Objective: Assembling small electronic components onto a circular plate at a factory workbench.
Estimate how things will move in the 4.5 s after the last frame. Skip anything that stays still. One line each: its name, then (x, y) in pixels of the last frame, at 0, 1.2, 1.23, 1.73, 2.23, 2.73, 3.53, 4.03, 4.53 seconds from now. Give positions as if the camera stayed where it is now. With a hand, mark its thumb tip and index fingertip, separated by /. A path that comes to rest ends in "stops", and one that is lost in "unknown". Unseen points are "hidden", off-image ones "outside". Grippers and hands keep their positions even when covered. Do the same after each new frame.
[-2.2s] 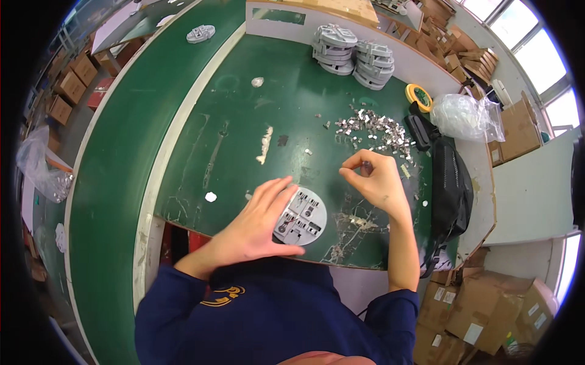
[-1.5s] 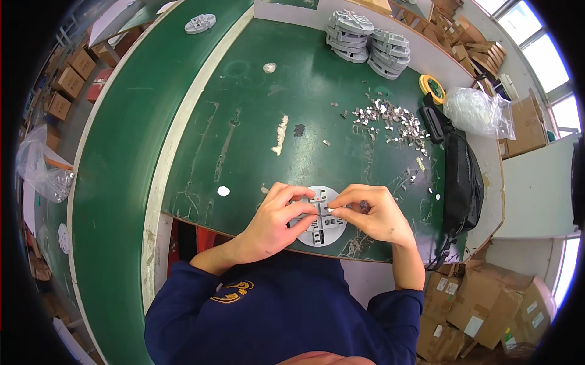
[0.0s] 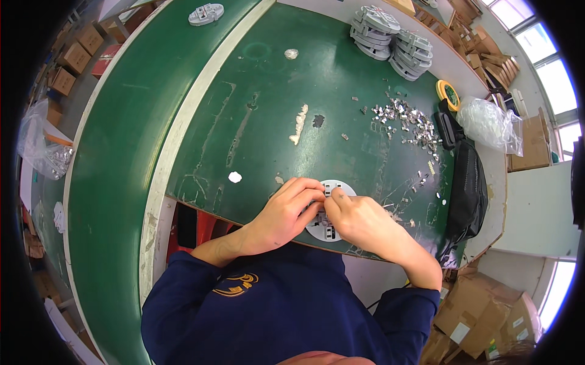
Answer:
round gray plastic plate: (330, 211) (347, 206) (348, 205) (345, 229) (345, 216) (342, 214) (343, 199) stops
small purple-handled screwdriver: hidden (388, 191) (390, 187) (358, 202) hidden hidden (372, 156) (378, 218) (365, 222)
left hand: (318, 206)/(322, 197) (317, 241)/(324, 182) (316, 237)/(323, 179) (317, 237)/(335, 181) (329, 244)/(340, 183) (330, 248)/(342, 186) (337, 224)/(339, 178) (339, 202)/(340, 194) (337, 202)/(340, 194)
right hand: (337, 214)/(337, 207) (380, 161)/(389, 187) (382, 160)/(389, 186) (412, 158)/(398, 191) (396, 184)/(381, 212) (385, 178)/(365, 212) (356, 151)/(356, 143) (354, 202)/(356, 194) (351, 203)/(353, 198)

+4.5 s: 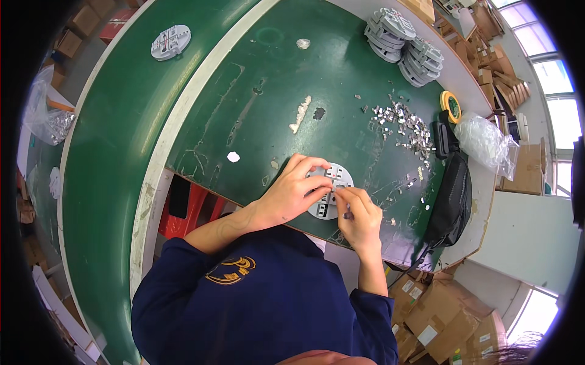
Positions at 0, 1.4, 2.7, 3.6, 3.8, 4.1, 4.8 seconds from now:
round gray plastic plate: (329, 191) (324, 194) (104, 167) stops
round gray plastic plate: (170, 43) (170, 43) (170, 43) (313, 200) stops
small purple-handled screwdriver: (348, 214) hidden hidden (389, 175) (377, 174) (376, 172) (376, 178)
left hand: (325, 192)/(329, 185) (325, 209)/(329, 167) (159, 97)/(119, 98) (302, 225)/(323, 176) (307, 229)/(329, 182) unknown
right hand: (338, 195)/(340, 191) (354, 173)/(356, 195) (398, 166)/(385, 181) (377, 166)/(375, 157) (366, 168)/(367, 162) (364, 167)/(365, 163) (363, 170)/(368, 170)

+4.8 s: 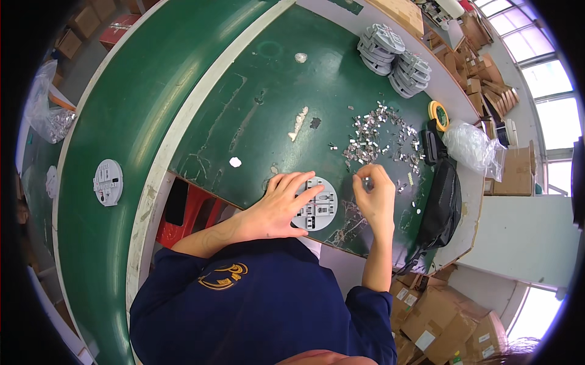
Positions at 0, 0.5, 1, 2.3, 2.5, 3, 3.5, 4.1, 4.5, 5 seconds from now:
small purple-handled screwdriver: (368, 183) (358, 203) (356, 197) hidden hidden hidden (352, 155) (347, 177) (364, 198) (348, 230)
left hand: (303, 233)/(322, 186) (313, 207)/(316, 194) (313, 203)/(316, 198) (310, 218)/(309, 179) (313, 232)/(311, 175) (314, 232)/(313, 175) (313, 231)/(311, 174) (316, 185)/(312, 157) (326, 186)/(328, 182) (313, 207)/(318, 198)
right hand: (356, 176)/(361, 176) (334, 202)/(333, 196) (331, 199)/(330, 194) (332, 182)/(336, 196) (366, 171)/(356, 198) (353, 175)/(338, 201) (341, 148)/(344, 144) (330, 171)/(331, 164) (334, 189)/(335, 185) (331, 210)/(335, 207)

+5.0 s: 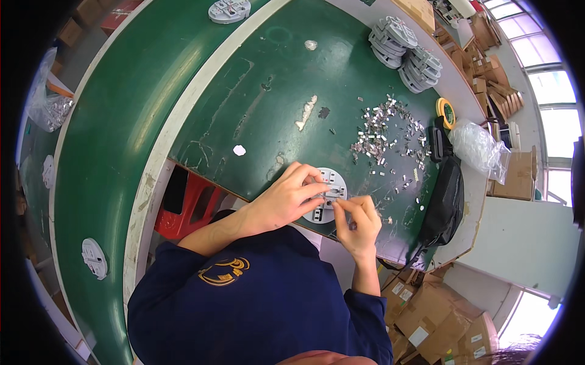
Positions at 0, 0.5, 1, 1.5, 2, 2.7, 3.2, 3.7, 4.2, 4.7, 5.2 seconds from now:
round gray plastic plate: (324, 195) (323, 195) (320, 195) (319, 194) (319, 196) (318, 197) (144, 125) (92, 151) stops
round gray plastic plate: (229, 11) (229, 11) (229, 11) (229, 11) (229, 11) (229, 11) (229, 11) (186, 52) (312, 189) (321, 191) (319, 201)
small purple-handled screwdriver: (353, 224) (341, 226) (338, 212) hidden hidden hidden hidden (364, 170) (366, 172) (370, 192) (363, 201)
left hand: (319, 200)/(325, 191) (321, 201)/(322, 194) (316, 199)/(316, 192) (312, 196)/(314, 188) (316, 214)/(326, 181) (317, 216)/(329, 181) (192, 135)/(148, 110) (207, 59)/(175, 47) (301, 209)/(319, 163) (316, 210)/(325, 171) (318, 197)/(323, 188)
right hand: (337, 204)/(341, 201) (330, 204)/(335, 203) (335, 205)/(333, 197) (326, 196)/(325, 191) (385, 192)/(364, 214) (375, 199)/(353, 218) (413, 206)/(394, 223) (356, 163)/(361, 162) (357, 164)/(361, 164) (347, 183)/(347, 179) (338, 196)/(339, 193)

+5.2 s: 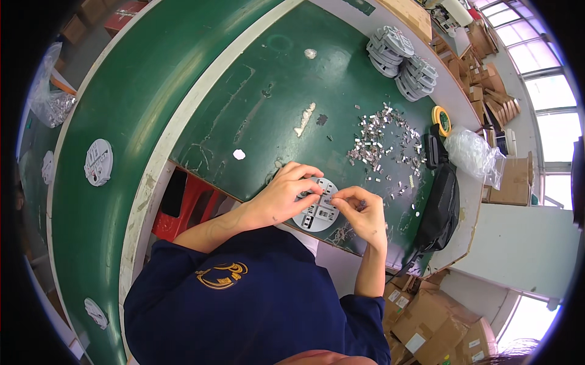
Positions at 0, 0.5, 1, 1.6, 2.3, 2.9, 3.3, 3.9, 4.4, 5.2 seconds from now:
round gray plastic plate: (315, 204) (315, 204) (314, 204) (314, 204) (315, 203) (316, 202) (317, 194) stops
small purple-handled screwdriver: (359, 205) (351, 201) (335, 212) (323, 217) hidden hidden (350, 162) (357, 204) (342, 220) (339, 207)
left hand: (315, 201)/(320, 193) (315, 200)/(318, 195) (310, 197)/(312, 191) (309, 199)/(311, 191) (311, 234)/(319, 176) (310, 229)/(316, 173) (317, 191)/(312, 155) (316, 196)/(324, 186) (316, 196)/(318, 191) (311, 194)/(312, 187)
right hand: (335, 201)/(335, 198) (330, 195)/(330, 193) (320, 197)/(324, 196) (318, 199)/(321, 199) (364, 180)/(354, 204) (364, 172)/(354, 192) (331, 154)/(334, 146) (327, 193)/(330, 186) (327, 200)/(333, 197) (323, 195)/(326, 192)

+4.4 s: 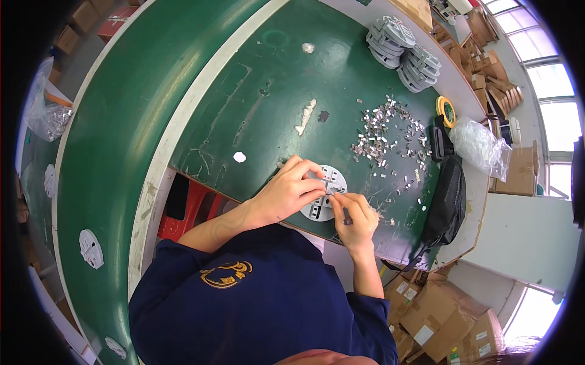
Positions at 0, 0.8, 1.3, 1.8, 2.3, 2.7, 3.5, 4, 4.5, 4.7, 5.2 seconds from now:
round gray plastic plate: (323, 193) (321, 192) (318, 191) (318, 193) (317, 192) (315, 191) (121, 121) stops
round gray plastic plate: hidden hidden hidden (198, 9) (198, 9) (198, 9) (198, 9) (294, 56) (315, 195) (319, 202) (320, 202)
small purple-handled screwdriver: (347, 219) (344, 205) (343, 200) (341, 195) hidden hidden (376, 175) (384, 183) (376, 201) (373, 202) (357, 203)
left hand: (320, 195)/(322, 190) (316, 193)/(316, 186) (313, 188)/(313, 184) (313, 192)/(314, 181) (317, 221)/(327, 169) (312, 220)/(326, 166) (216, 24)/(178, 20) (293, 87)/(281, 37) (302, 214)/(321, 167) (311, 217)/(325, 184) (312, 205)/(315, 198)
right hand: (332, 199)/(338, 196) (328, 194)/(330, 190) (326, 192)/(326, 187) (331, 184)/(337, 193) (371, 185)/(349, 208) (385, 181)/(362, 205) (372, 161)/(371, 163) (367, 168)/(370, 167) (350, 188)/(351, 183) (344, 193)/(346, 190) (336, 195)/(337, 190)

